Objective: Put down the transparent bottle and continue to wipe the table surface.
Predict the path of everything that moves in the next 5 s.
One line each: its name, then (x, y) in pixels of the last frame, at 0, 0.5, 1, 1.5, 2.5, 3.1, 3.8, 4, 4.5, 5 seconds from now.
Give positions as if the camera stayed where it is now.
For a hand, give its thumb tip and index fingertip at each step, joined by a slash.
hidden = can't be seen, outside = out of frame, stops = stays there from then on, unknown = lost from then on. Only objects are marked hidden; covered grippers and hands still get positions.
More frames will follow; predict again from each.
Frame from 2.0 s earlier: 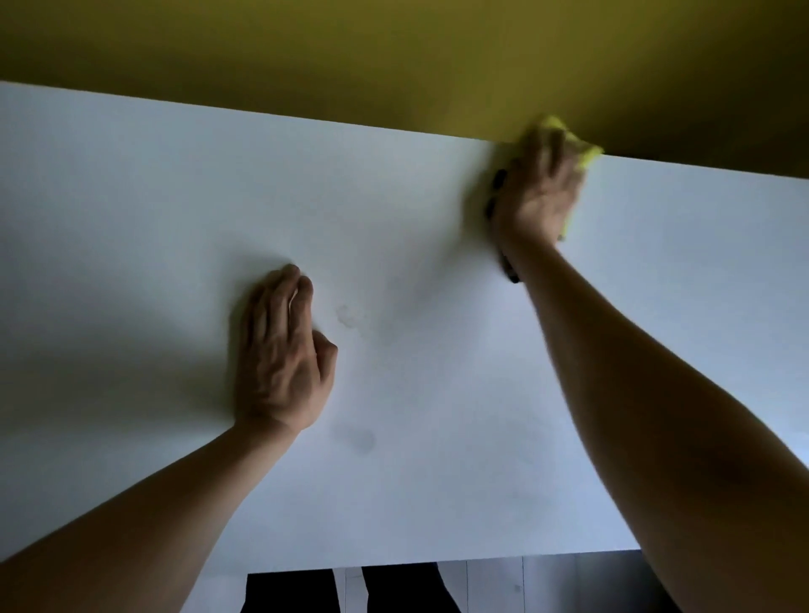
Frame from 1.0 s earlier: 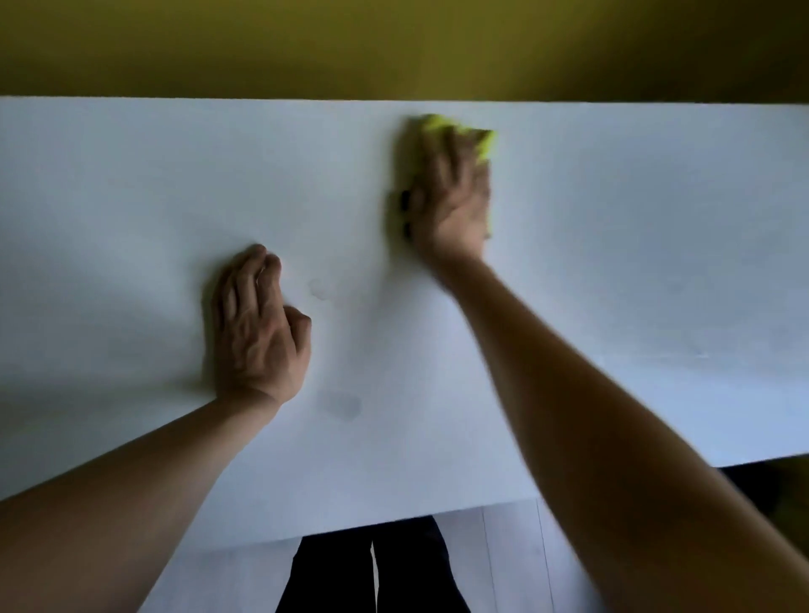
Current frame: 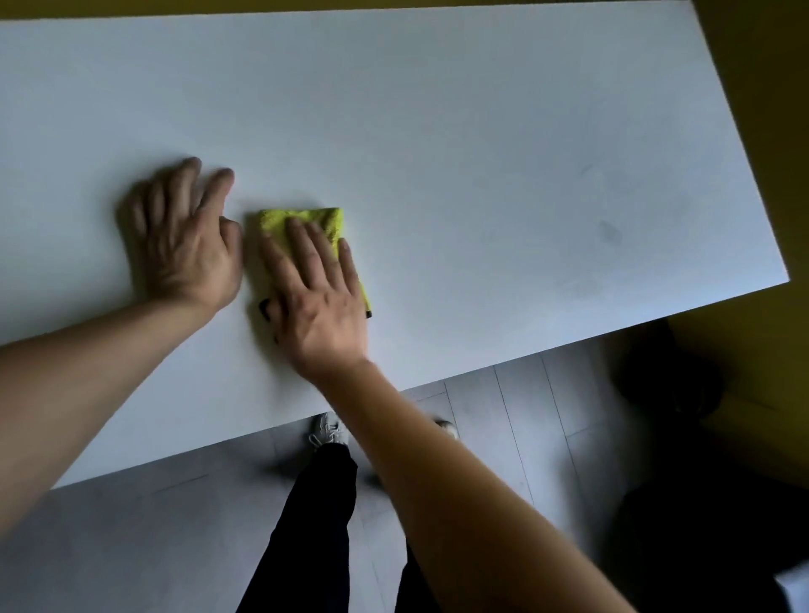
yellow-green cleaning cloth: (308, 250) (529, 256) (584, 269) (642, 255) (659, 204) (484, 192) (570, 134) (492, 137) (649, 87) (483, 75)
left hand: (219, 222)/(220, 178) (437, 286)/(434, 244) (442, 283)/(440, 239) (435, 280)/(433, 236) (433, 276)/(430, 235) (430, 275)/(423, 234) (445, 202)/(431, 160) (446, 201)/(433, 158) (442, 198)/(427, 156) (440, 202)/(422, 158)
right hand: (273, 297)/(277, 236) (504, 281)/(508, 234) (545, 299)/(567, 249) (613, 283)/(627, 236) (634, 223)/(647, 180) (472, 225)/(461, 180) (540, 164)/(549, 115) (475, 169)/(467, 125) (621, 94)/(639, 63) (471, 109)/(462, 66)

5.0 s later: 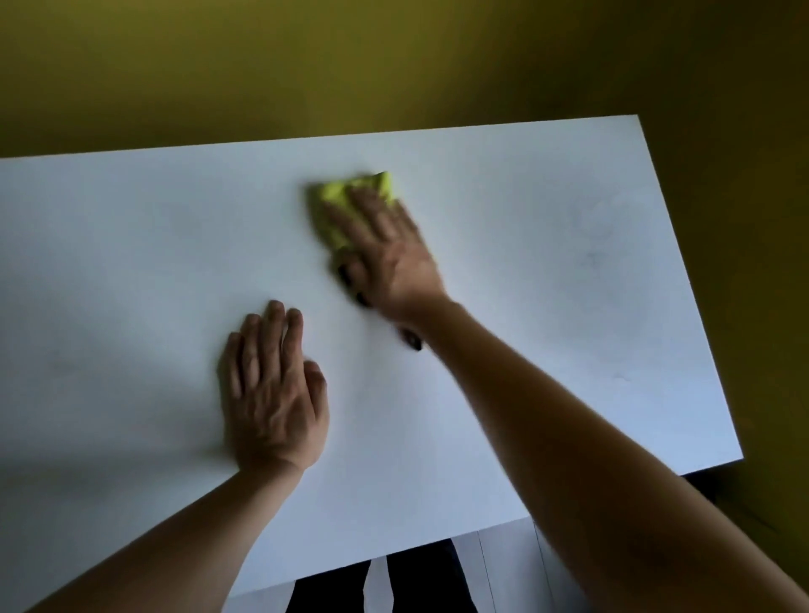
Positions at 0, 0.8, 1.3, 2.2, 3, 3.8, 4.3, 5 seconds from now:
yellow-green cleaning cloth: (364, 217) (272, 184) (568, 156) (641, 152) (554, 262) (585, 355) (599, 407) (672, 395)
left hand: (301, 362)/(282, 312) (302, 363)/(283, 312) (305, 359)/(288, 314) (495, 291)/(495, 243) (488, 287)/(487, 243) (492, 288)/(493, 242) stops
right hand: (347, 255)/(343, 205) (262, 225)/(246, 177) (538, 169)/(556, 131) (606, 166)/(621, 130) (525, 296)/(535, 247) (557, 385)/(565, 337) (558, 434)/(581, 385) (632, 407)/(661, 370)

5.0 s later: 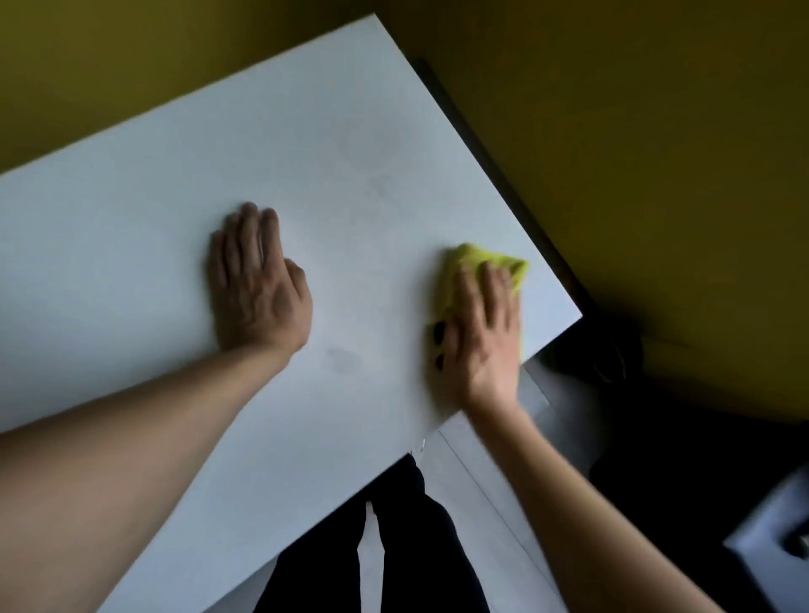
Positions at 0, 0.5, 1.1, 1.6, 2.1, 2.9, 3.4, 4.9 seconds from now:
yellow-green cleaning cloth: (485, 288) (412, 106) (376, 19) (434, 95) (385, 25) (400, 45) (511, 202) (527, 231)
left hand: (279, 260)/(261, 213) (286, 260)/(278, 213) (351, 156)/(338, 114) (349, 155)/(336, 110) (347, 156)/(337, 106) (348, 156)/(338, 105) (350, 153)/(337, 106) (424, 340)/(424, 288)
right hand: (455, 315)/(471, 269) (387, 136)/(392, 92) (359, 25)/outside (422, 103)/(440, 86) (373, 29)/(389, 14) (386, 47)/(404, 29) (505, 209)/(515, 195) (515, 234)/(534, 219)

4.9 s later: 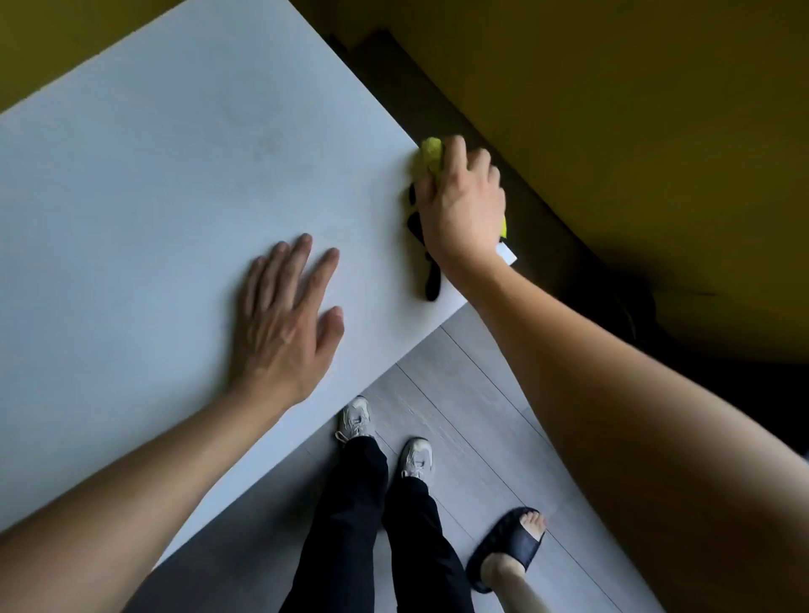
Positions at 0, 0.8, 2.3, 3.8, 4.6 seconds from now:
yellow-green cleaning cloth: (442, 171) (515, 258) (415, 350) (343, 409) (340, 406)
left hand: (330, 304)/(323, 247) (330, 316)/(325, 257) (284, 355)/(308, 297) (279, 349)/(307, 295) (276, 350)/(307, 297)
right hand: (426, 175)/(451, 156) (500, 254)/(541, 248) (387, 334)/(451, 342) (309, 406)/(376, 403) (313, 403)/(377, 403)

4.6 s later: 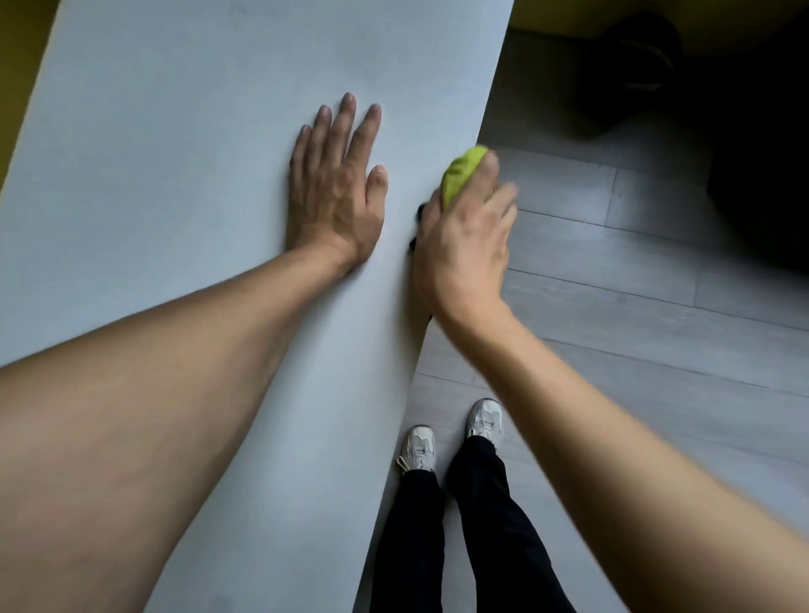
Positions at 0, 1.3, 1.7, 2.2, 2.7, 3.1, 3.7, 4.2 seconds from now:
yellow-green cleaning cloth: (463, 181) (434, 299) (434, 296) (404, 404) (410, 374) (388, 465) (368, 541) (377, 508)
left hand: (374, 170)/(367, 107) (307, 431)/(295, 373) (308, 433)/(298, 372) (257, 552)/(244, 487) (257, 549)/(244, 484) (260, 546)/(244, 485) (258, 552)/(247, 485) outside
right hand: (438, 193)/(494, 155) (408, 306)/(463, 274) (412, 308)/(465, 276) (378, 412)/(438, 377) (390, 389)/(443, 355) (364, 474)/(422, 439) (339, 554)/(397, 518) (354, 523)/(404, 493)

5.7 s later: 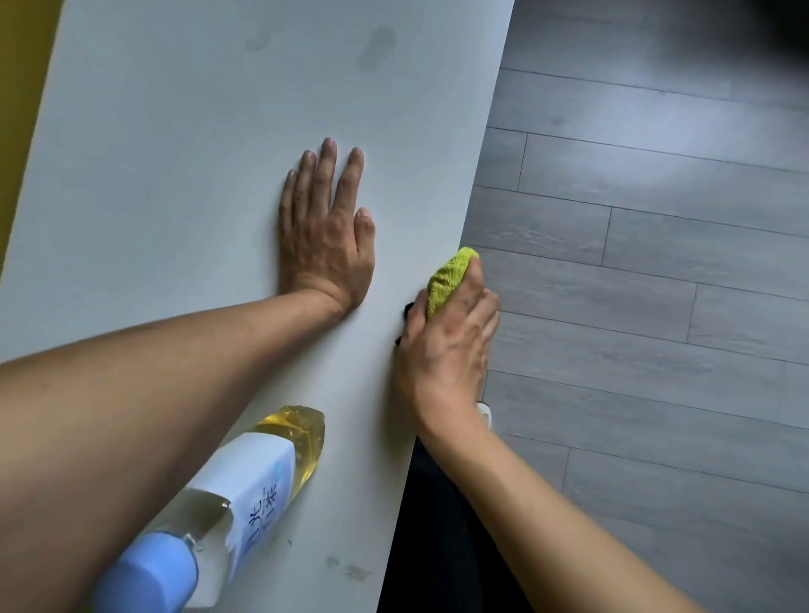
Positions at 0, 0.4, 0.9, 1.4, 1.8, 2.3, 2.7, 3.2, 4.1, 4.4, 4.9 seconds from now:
yellow-green cleaning cloth: (451, 286) (475, 159) (448, 276) (437, 304) (421, 376) (378, 573) (418, 385) (379, 572) outside outside outside
left hand: (358, 210)/(349, 149) (359, 218)/(349, 154) (282, 269)/(298, 218) (232, 510)/(216, 458) (235, 538)/(216, 480) (234, 539)/(216, 478) (233, 539)/(212, 480) (234, 539)/(214, 482) outside outside (396, 602)/(353, 586)
right hand: (423, 292)/(479, 260) (453, 164)/(500, 140) (423, 286)/(477, 257) (416, 314)/(464, 283) (399, 389)/(450, 355) (349, 583)/(407, 540) (399, 400)/(449, 367) (359, 594)/(398, 540) outside outside outside

